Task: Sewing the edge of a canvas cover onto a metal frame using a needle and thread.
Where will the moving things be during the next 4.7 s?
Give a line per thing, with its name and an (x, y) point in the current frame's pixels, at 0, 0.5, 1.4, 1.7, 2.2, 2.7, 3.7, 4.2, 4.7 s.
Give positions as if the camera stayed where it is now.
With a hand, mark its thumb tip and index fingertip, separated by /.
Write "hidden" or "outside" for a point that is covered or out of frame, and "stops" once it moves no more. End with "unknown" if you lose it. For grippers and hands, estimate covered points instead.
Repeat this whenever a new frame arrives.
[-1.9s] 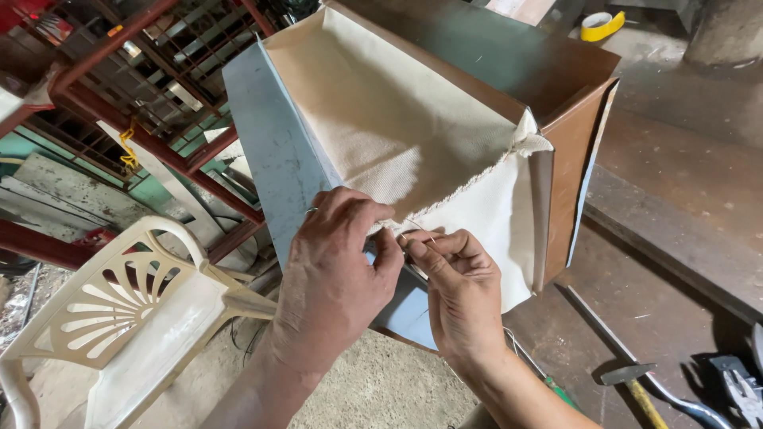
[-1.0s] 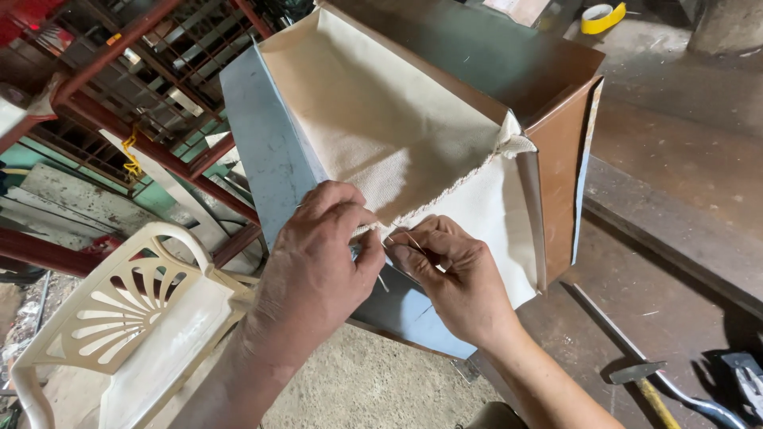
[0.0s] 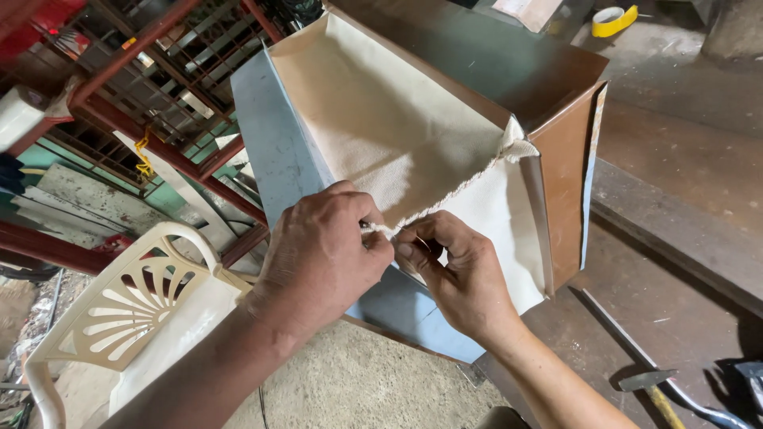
thin metal needle with thread: (411, 240) (414, 234) (411, 241) (415, 243) (402, 238) (399, 237) (386, 232) (394, 243) (398, 240)
left hand: (380, 239)/(369, 230) (379, 235)/(371, 228) (377, 238)/(367, 237) (380, 243)/(372, 236) (375, 241)/(362, 242) (380, 245)/(368, 242) (390, 225)/(365, 233) (377, 219)/(366, 246) (382, 239)/(379, 224)
right hand: (399, 252)/(404, 250) (397, 251)/(398, 248) (402, 258)/(395, 244) (392, 258)/(395, 248) (401, 264)/(391, 248) (390, 249)/(398, 251) (423, 248)/(396, 232) (418, 277)/(400, 244) (425, 267)/(408, 233)

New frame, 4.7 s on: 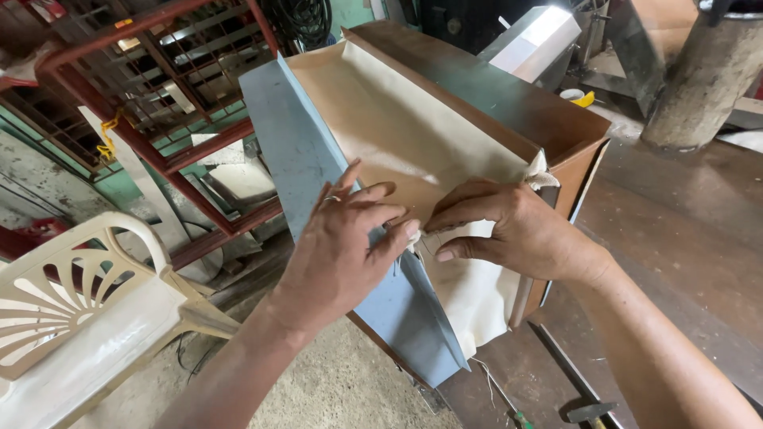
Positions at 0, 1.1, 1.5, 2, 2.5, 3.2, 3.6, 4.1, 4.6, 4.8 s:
thin metal needle with thread: (422, 236) (435, 239) (444, 229) (445, 212) hidden hidden hidden hidden (466, 267) (451, 262)
left hand: (412, 232)/(405, 221) (416, 211)/(415, 223) (438, 241)/(437, 251) (441, 212)/(455, 179) (428, 237)/(427, 243) (431, 255)/(423, 233) (428, 268)/(422, 231) (445, 248)/(447, 239) (426, 249)/(437, 242) (414, 249)/(426, 232)
right hand: (444, 262)/(431, 231) (448, 247)/(457, 241) (468, 243)/(457, 222) (443, 233)/(438, 224) (489, 237)/(497, 199) (616, 212)/(624, 226) (542, 296)/(539, 292) (521, 266)/(540, 268) (487, 286)/(479, 273) (470, 277)/(464, 271)

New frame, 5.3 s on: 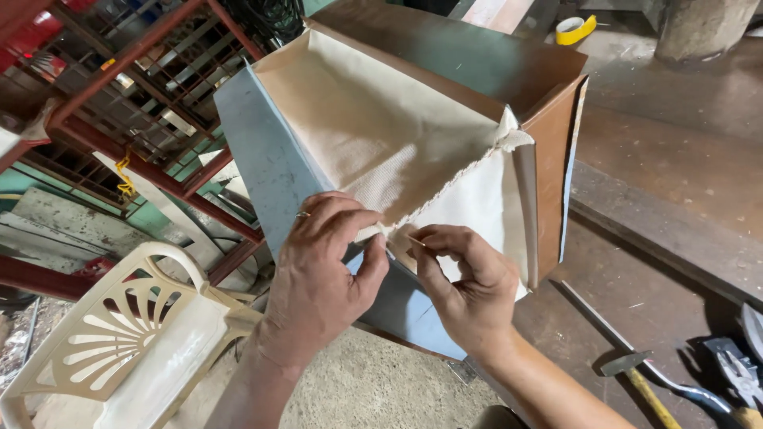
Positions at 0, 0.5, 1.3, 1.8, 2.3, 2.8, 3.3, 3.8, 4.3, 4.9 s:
thin metal needle with thread: (414, 240) (401, 238) (403, 242) (403, 243) (404, 242) (401, 234) (394, 230) stops
left hand: (382, 242)/(378, 224) (384, 238)/(386, 220) (383, 243)/(382, 225) (382, 244)/(379, 227) (378, 246)/(376, 232) (381, 241)/(372, 226) (373, 233)/(364, 219) (374, 234)/(361, 221) (367, 232)/(367, 226) (367, 233)/(364, 223)
right hand: (416, 259)/(422, 240) (399, 258)/(416, 262) (407, 260)/(417, 265) (407, 260)/(420, 266) (401, 257)/(413, 261) (398, 254)/(399, 239) (390, 247)/(392, 242) (389, 251)/(390, 248) (390, 257)/(392, 258) (385, 250)/(385, 251)

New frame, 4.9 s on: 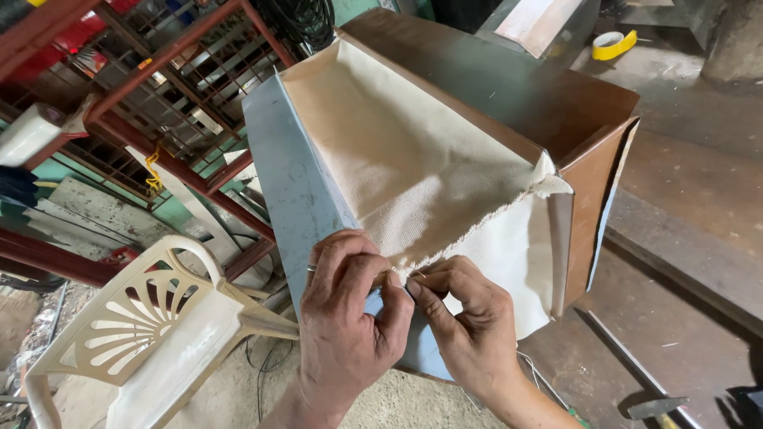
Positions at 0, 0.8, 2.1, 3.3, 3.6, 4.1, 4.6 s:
left hand: (393, 280)/(392, 271) (397, 286)/(394, 278) (462, 315)/(444, 305) (436, 301)/(396, 306) (429, 295)/(395, 300) (439, 305)/(405, 291) (438, 297)/(404, 296)
right hand: (410, 294)/(409, 294) (417, 301)/(422, 295) (647, 421)/(653, 408) (409, 285)/(423, 283) (410, 257)/(417, 260) (434, 262)/(435, 266) (431, 267)/(435, 270)

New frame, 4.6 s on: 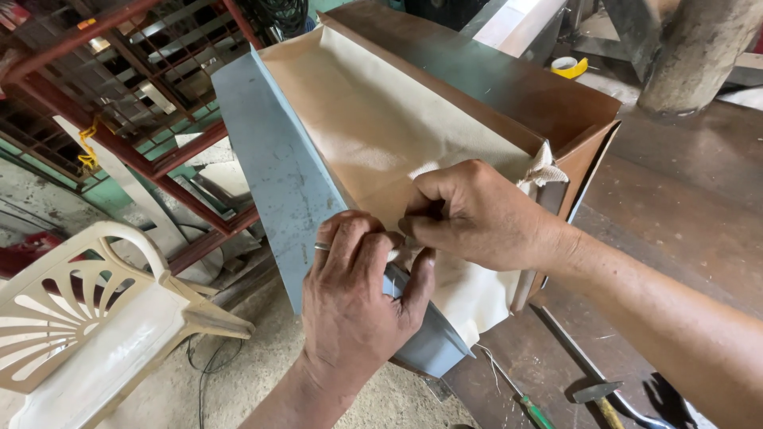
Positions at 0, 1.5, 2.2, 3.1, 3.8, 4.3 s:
thin metal needle with thread: (403, 235) (416, 238) (414, 244) (409, 252) (432, 247) (441, 247)
left hand: (424, 258)/(396, 254) (408, 256)/(388, 266) (408, 266)/(389, 269) (410, 263)/(410, 262) (411, 261)/(420, 255) (418, 259)/(411, 250)
right hand: (417, 234)/(421, 236) (414, 251)/(418, 249) (420, 256)/(405, 263) (431, 230)/(416, 235) (448, 264)/(451, 254) (494, 270)/(524, 228)

